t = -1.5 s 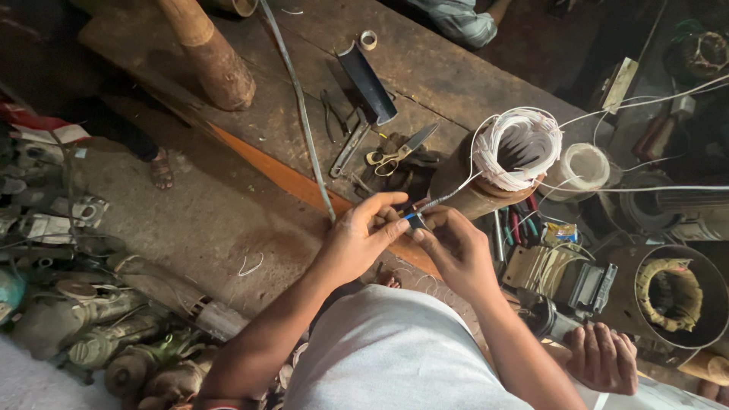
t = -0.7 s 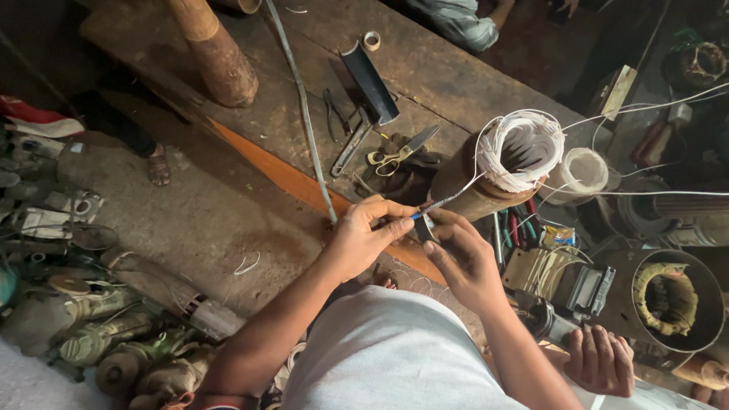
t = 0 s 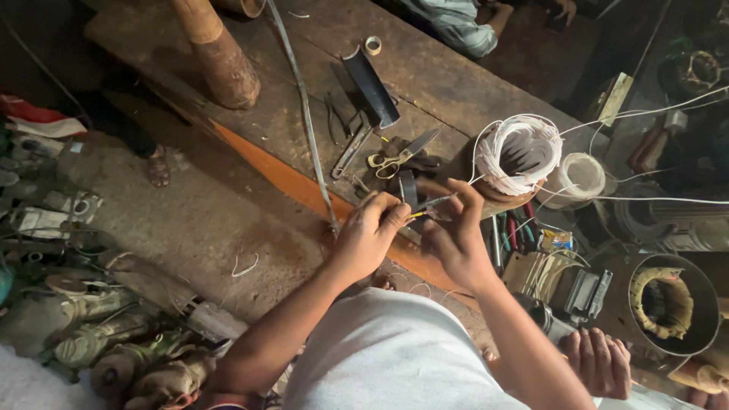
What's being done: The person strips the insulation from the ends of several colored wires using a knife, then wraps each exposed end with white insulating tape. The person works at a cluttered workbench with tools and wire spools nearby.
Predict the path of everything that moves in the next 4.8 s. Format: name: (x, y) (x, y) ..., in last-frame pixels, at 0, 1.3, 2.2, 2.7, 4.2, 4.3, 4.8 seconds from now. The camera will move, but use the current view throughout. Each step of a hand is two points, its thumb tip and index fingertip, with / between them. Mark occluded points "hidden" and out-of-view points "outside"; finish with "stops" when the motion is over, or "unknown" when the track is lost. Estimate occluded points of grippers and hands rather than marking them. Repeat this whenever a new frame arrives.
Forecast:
black electrical tape roll: (408, 188) (410, 195) (416, 183) (440, 209) (452, 207) (442, 188) (439, 177)
gray cable with colored wires: (323, 190) (326, 192) (323, 186) (331, 172) (331, 172) (328, 168) (327, 167)
left hand: (410, 209)/(399, 211) (420, 202)/(407, 214) (423, 199)/(406, 209) (421, 212)/(422, 201) (429, 206)/(431, 195) (434, 205)/(425, 199) (442, 190)/(426, 194)
right hand: (431, 228)/(449, 189) (424, 230)/(436, 222) (455, 214)/(469, 202) (467, 214)/(478, 207) (477, 197)/(483, 198) (476, 204)/(478, 196) (453, 209)/(466, 198)

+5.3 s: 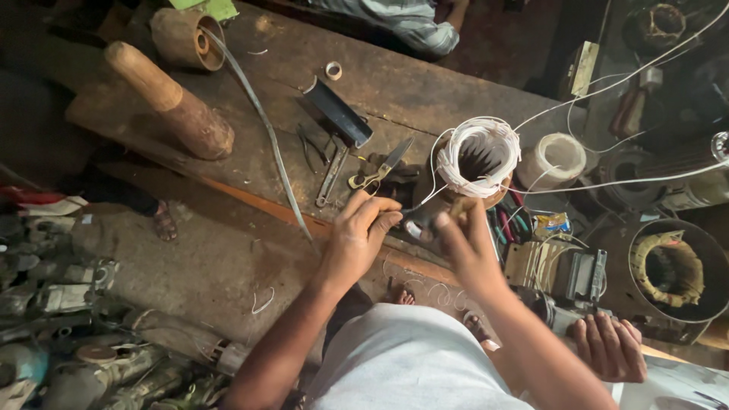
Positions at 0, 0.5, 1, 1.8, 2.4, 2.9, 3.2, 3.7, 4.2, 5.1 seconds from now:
black electrical tape roll: (418, 229) (405, 195) (420, 224) (424, 221) (405, 189) (408, 191) (419, 211) (408, 187) (417, 217) (431, 285)
gray cable with colored wires: (294, 205) (292, 204) (291, 207) (293, 206) (291, 204) (289, 209) (291, 208) (296, 204) (300, 201) (286, 218)
left hand: (399, 216)/(393, 208) (412, 220)/(394, 216) (401, 214)/(395, 206) (409, 209)/(397, 207) (418, 202)/(402, 219) (410, 214)/(398, 211) (420, 192)/(415, 209) (404, 216)/(415, 197) (417, 193)/(412, 187) (422, 210)/(414, 207)
right hand: (440, 212)/(450, 211) (448, 218)/(454, 210) (434, 216)/(448, 207) (434, 223)/(445, 214) (423, 228)/(433, 224) (444, 208)/(444, 199) (427, 233)/(438, 229) (434, 208)/(432, 186) (424, 213)/(414, 191) (428, 303)/(430, 277)

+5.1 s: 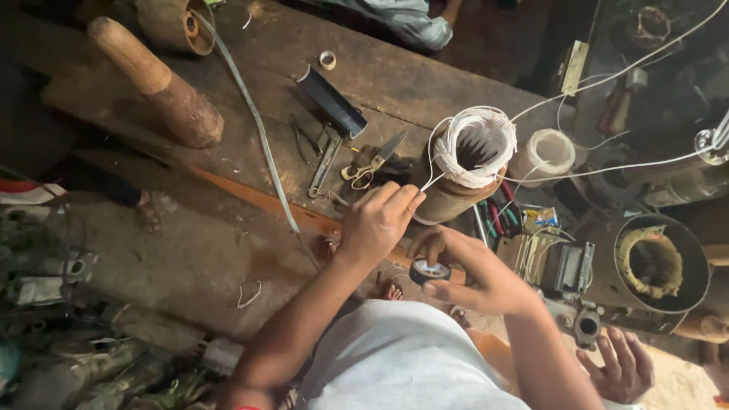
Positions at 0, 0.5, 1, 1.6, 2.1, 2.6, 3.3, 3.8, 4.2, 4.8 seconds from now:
black electrical tape roll: (429, 271) (419, 229) (394, 246) (385, 231) (384, 216) (394, 225) (399, 226) (395, 209) (391, 200) (400, 199)
gray cable with colored wires: (284, 202) (276, 213) (273, 221) (274, 224) (273, 226) (272, 224) (275, 221) (279, 220) (275, 214) (279, 208)
left hand: (421, 197)/(413, 194) (385, 242)/(368, 219) (378, 242)/(372, 236) (370, 233)/(372, 215) (380, 241)/(371, 232) (374, 229)/(371, 224) (377, 225)/(371, 217) (392, 210)/(384, 210) (390, 221)/(381, 212) (392, 220)/(388, 212)
right hand: (426, 289)/(429, 264) (426, 248)/(421, 247) (393, 271)/(400, 256) (388, 251)/(394, 240) (388, 239)/(389, 213) (417, 244)/(421, 209) (419, 229)/(430, 216) (409, 235)/(420, 228) (424, 220)/(434, 206) (435, 209)/(439, 196)

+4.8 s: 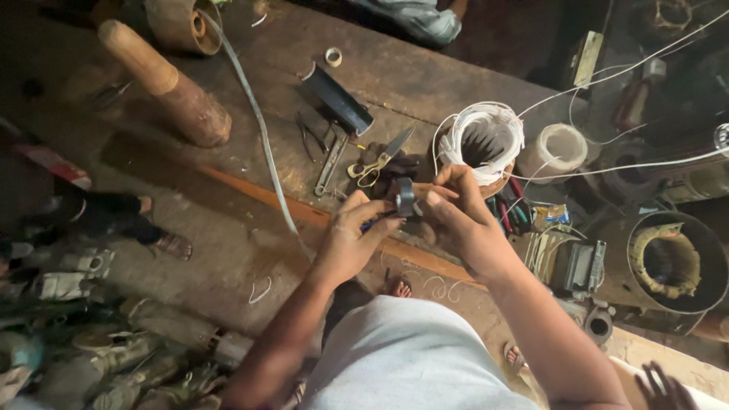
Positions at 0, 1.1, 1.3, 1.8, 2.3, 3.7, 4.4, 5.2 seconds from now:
black electrical tape roll: (404, 197) (419, 198) (423, 203) (429, 199) (413, 175) (415, 183) (421, 216) (457, 222)
left hand: (396, 219)/(392, 211) (415, 197)/(400, 202) (403, 218)/(402, 207) (416, 193)/(403, 196) (419, 185)/(403, 203) (414, 191)/(407, 201) (425, 193)/(415, 189) (428, 193)/(423, 189)
right hand: (440, 207)/(444, 194) (427, 220)/(439, 211) (450, 196)/(456, 190) (434, 214)/(447, 202) (435, 209)/(445, 204) (442, 201)/(445, 188) (424, 210)/(425, 200) (465, 219)/(473, 213)

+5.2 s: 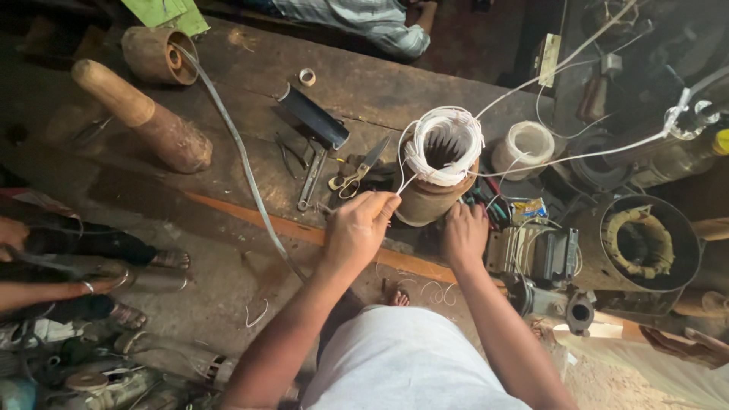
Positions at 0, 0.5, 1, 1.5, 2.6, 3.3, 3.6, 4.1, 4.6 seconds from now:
black electrical tape roll: (433, 223) (448, 224) stops
motor stator with white windings: (439, 165) (439, 165) (439, 165) (443, 174) (443, 159) (448, 153) (447, 151) (451, 141) (454, 142)
ribbed pump motor: (538, 260) (538, 260) (538, 260) (541, 260) (563, 153) (441, 71) (440, 72) (445, 85) (438, 85)
left hand: (397, 199)/(393, 195) (385, 209)/(383, 198) (398, 158)/(446, 147) (425, 209)/(431, 184) (423, 201)/(432, 189) (436, 196)/(440, 185) (433, 192)/(439, 185) (437, 180)/(441, 175) (441, 191)/(445, 173)
right hand: (448, 220)/(454, 213) (474, 234)/(518, 206) (453, 271)/(458, 245) (551, 262)/(584, 251) (639, 128)/(621, 165) (435, 62)/(448, 37) (441, 63)/(454, 47) (453, 71)/(464, 63) (437, 63)/(453, 46)

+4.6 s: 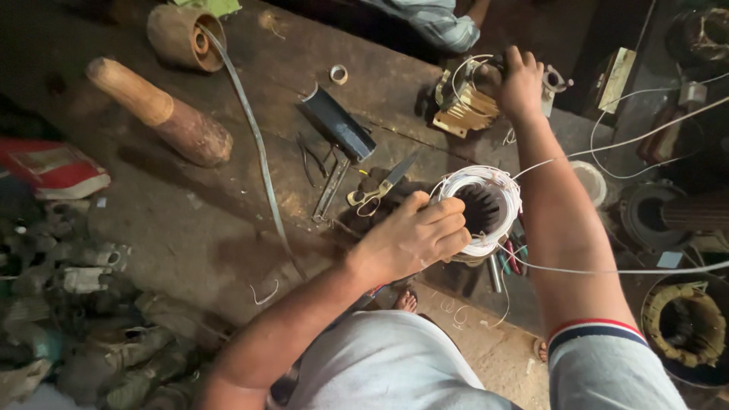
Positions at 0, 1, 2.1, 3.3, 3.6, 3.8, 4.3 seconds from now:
gray cable with colored wires: (276, 214) (276, 214) (300, 241) (289, 227) (290, 217) (298, 239) (302, 236)
motor stator with white windings: (475, 215) (461, 238) (433, 253) (418, 264) stops
left hand: (453, 254)/(462, 237) (432, 236)/(454, 229) (416, 259)/(416, 257) (400, 348)/(404, 337) (410, 303)/(415, 296) (414, 252)/(437, 247) (406, 263)/(443, 237)
right hand: (485, 72)/(507, 54) (418, 311)/(419, 314) (390, 374)/(398, 348) (386, 364)/(392, 363) (395, 364)/(393, 356) (397, 369)/(413, 352) (405, 365)/(407, 345)

